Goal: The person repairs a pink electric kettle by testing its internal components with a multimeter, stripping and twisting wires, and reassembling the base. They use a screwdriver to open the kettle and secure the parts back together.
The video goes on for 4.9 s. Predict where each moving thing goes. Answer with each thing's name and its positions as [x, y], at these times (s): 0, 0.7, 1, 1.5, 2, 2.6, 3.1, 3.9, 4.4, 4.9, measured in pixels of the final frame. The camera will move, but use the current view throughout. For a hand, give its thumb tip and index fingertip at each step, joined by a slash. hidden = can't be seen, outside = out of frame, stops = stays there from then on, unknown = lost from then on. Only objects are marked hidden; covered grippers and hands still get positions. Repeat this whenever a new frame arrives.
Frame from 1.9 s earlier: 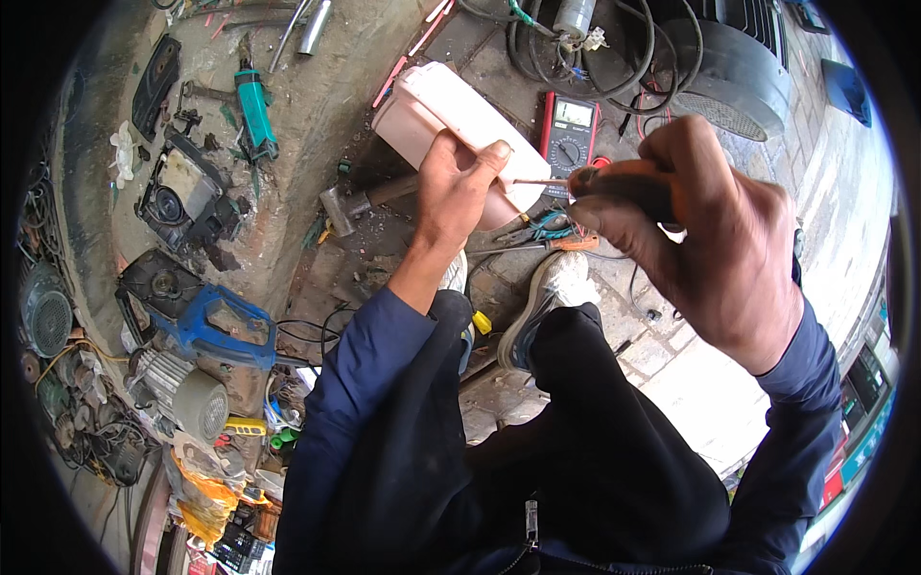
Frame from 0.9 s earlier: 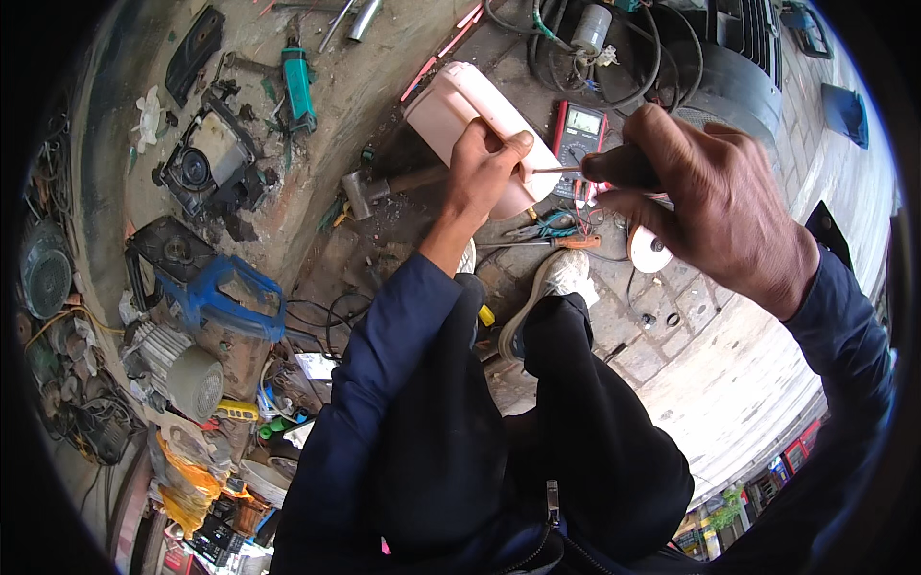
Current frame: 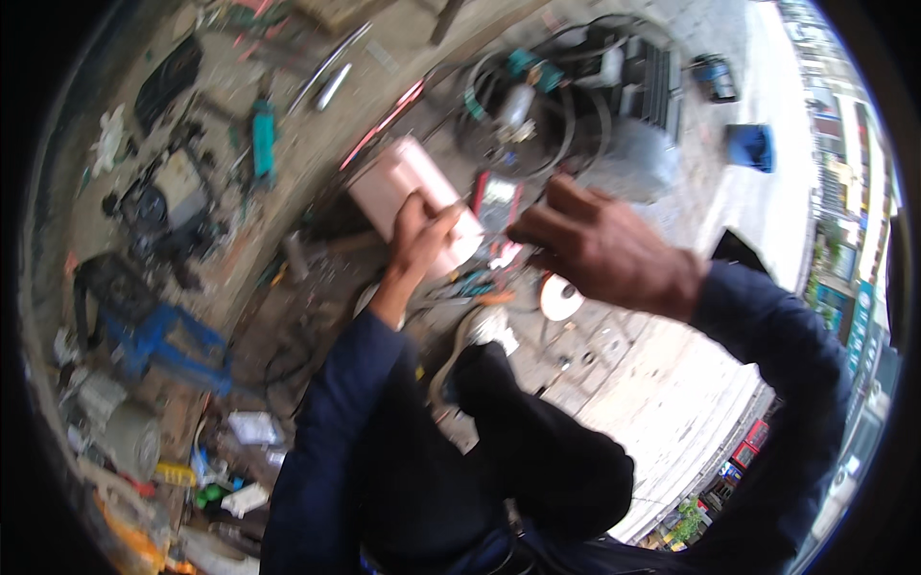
orange and black screwdriver: [518, 233] [518, 242] [499, 240] [498, 242] [502, 245] [509, 241] [489, 246] [519, 237] [520, 237] [502, 246]
right hand: [540, 261]/[535, 239] [531, 253]/[547, 269] [533, 247]/[541, 250] [530, 254]/[541, 248] [532, 251]/[537, 244] [515, 230]/[523, 245] [493, 246]/[500, 229] [549, 242]/[568, 218] [540, 250]/[550, 230] [531, 276]/[518, 252]

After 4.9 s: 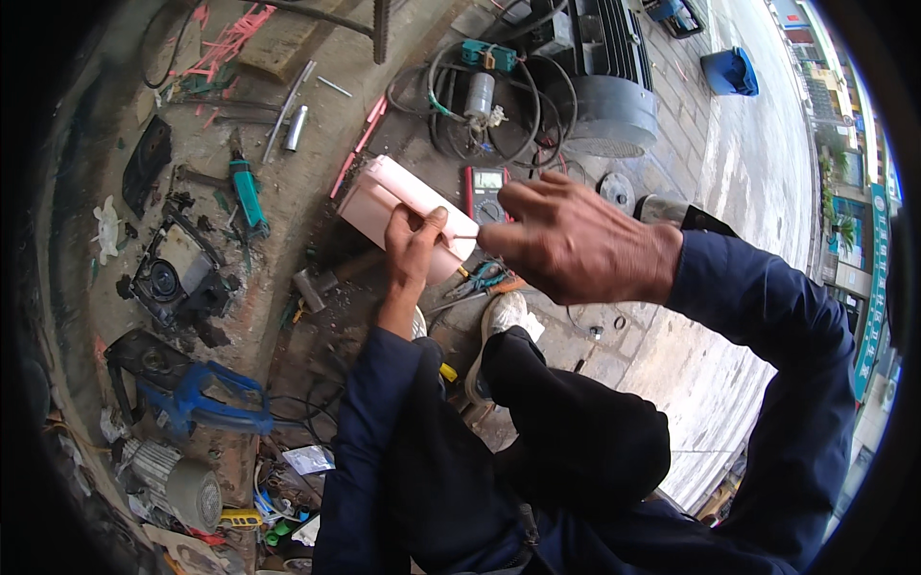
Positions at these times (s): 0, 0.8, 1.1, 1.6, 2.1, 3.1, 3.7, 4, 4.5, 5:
orange and black screwdriver: [485, 237] [475, 240] [476, 239] [479, 232] [489, 230] [489, 224] [495, 220] [495, 219] [483, 226] [493, 222]
right hand: [521, 259]/[501, 239] [503, 263]/[493, 242] [503, 262]/[492, 239] [511, 253]/[500, 227] [505, 238]/[528, 220] [505, 223]/[516, 196] [516, 221]/[529, 199] [516, 224]/[532, 202] [518, 232]/[506, 211] [520, 224]/[511, 203]

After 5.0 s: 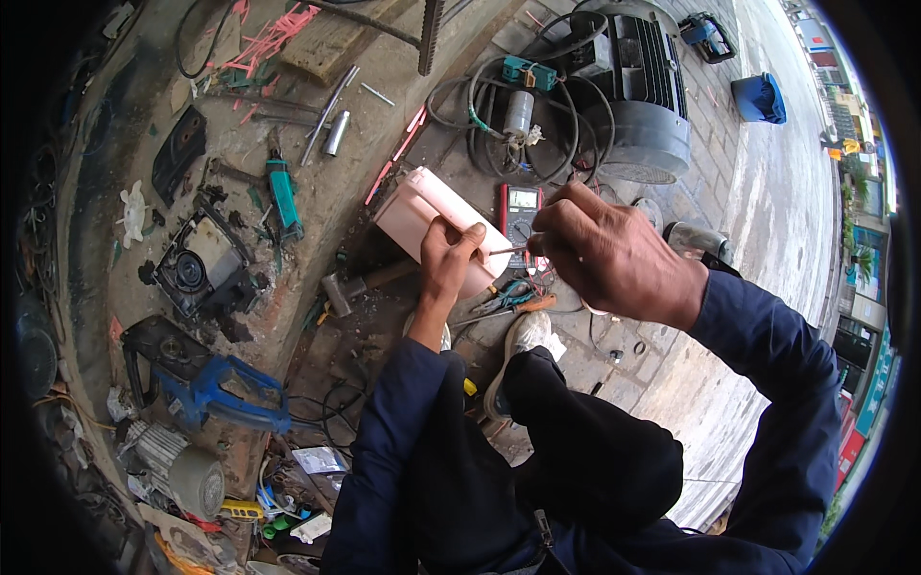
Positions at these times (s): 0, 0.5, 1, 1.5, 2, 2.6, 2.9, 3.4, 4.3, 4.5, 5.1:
orange and black screwdriver: [534, 246] [538, 238] [537, 238] [534, 236] [533, 239] [616, 245] [565, 318] [553, 314] [540, 279] [537, 277] [548, 277]
pink kettle handle cover: [453, 211] [452, 210] [452, 210] [452, 210] [453, 211] [456, 214] [456, 211] [451, 211] [453, 190] [454, 186] [465, 188]
left hand: [479, 222]/[473, 218] [479, 224]/[473, 216] [479, 226]/[473, 214] [478, 222]/[472, 221] [474, 224]/[466, 215] [469, 226]/[464, 213] [473, 225]/[467, 214] [469, 219]/[467, 214] [464, 220]/[478, 223] [468, 219]/[480, 220] [477, 226]/[486, 231]
right hand: [559, 249]/[553, 229] [559, 237]/[560, 217] [560, 242]/[559, 224] [557, 235]/[552, 217] [564, 235]/[563, 220] [619, 256]/[627, 238] [505, 265]/[513, 241] [488, 263]/[500, 246] [494, 234]/[511, 218] [490, 229]/[507, 211] [500, 233]/[515, 218]

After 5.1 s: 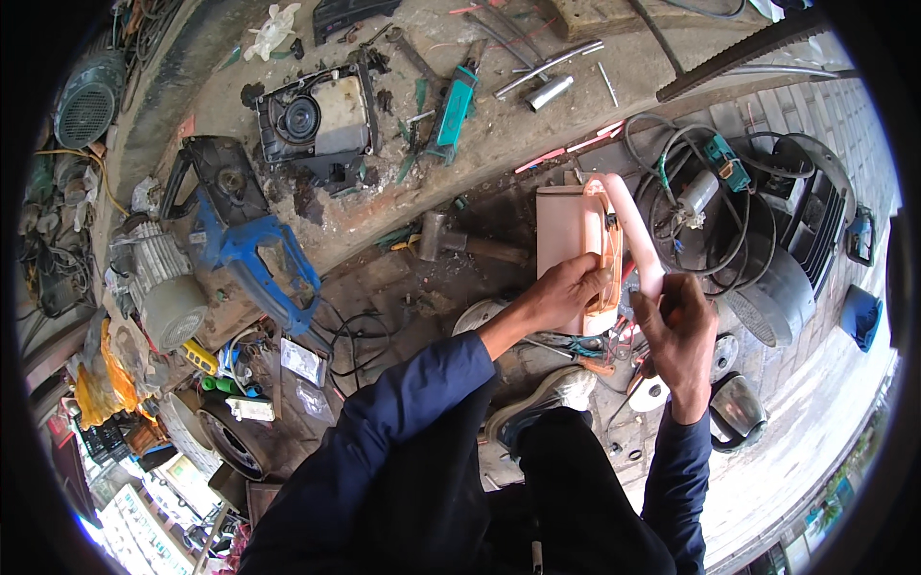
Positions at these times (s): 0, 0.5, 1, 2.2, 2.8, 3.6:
pink electric kettle: [578, 259] [577, 260] [580, 264] [574, 262] [584, 273] [549, 285]
orange and black screwdriver: [648, 368] [631, 377] [639, 372] [607, 358] [664, 355] [672, 358]
pink kettle handle cover: [635, 234] [622, 241] [633, 246] [585, 253] [638, 243] [663, 251]
left hand: [613, 272]/[613, 279] [610, 270]/[610, 283] [611, 282]/[612, 287] [582, 295]/[591, 288] [593, 300]/[599, 301] [545, 301]/[557, 292]
right hand: [638, 299]/[657, 294] [618, 306]/[627, 307] [648, 292]/[645, 303] [585, 317]/[584, 312] [649, 285]/[639, 287] [666, 292]/[660, 298]

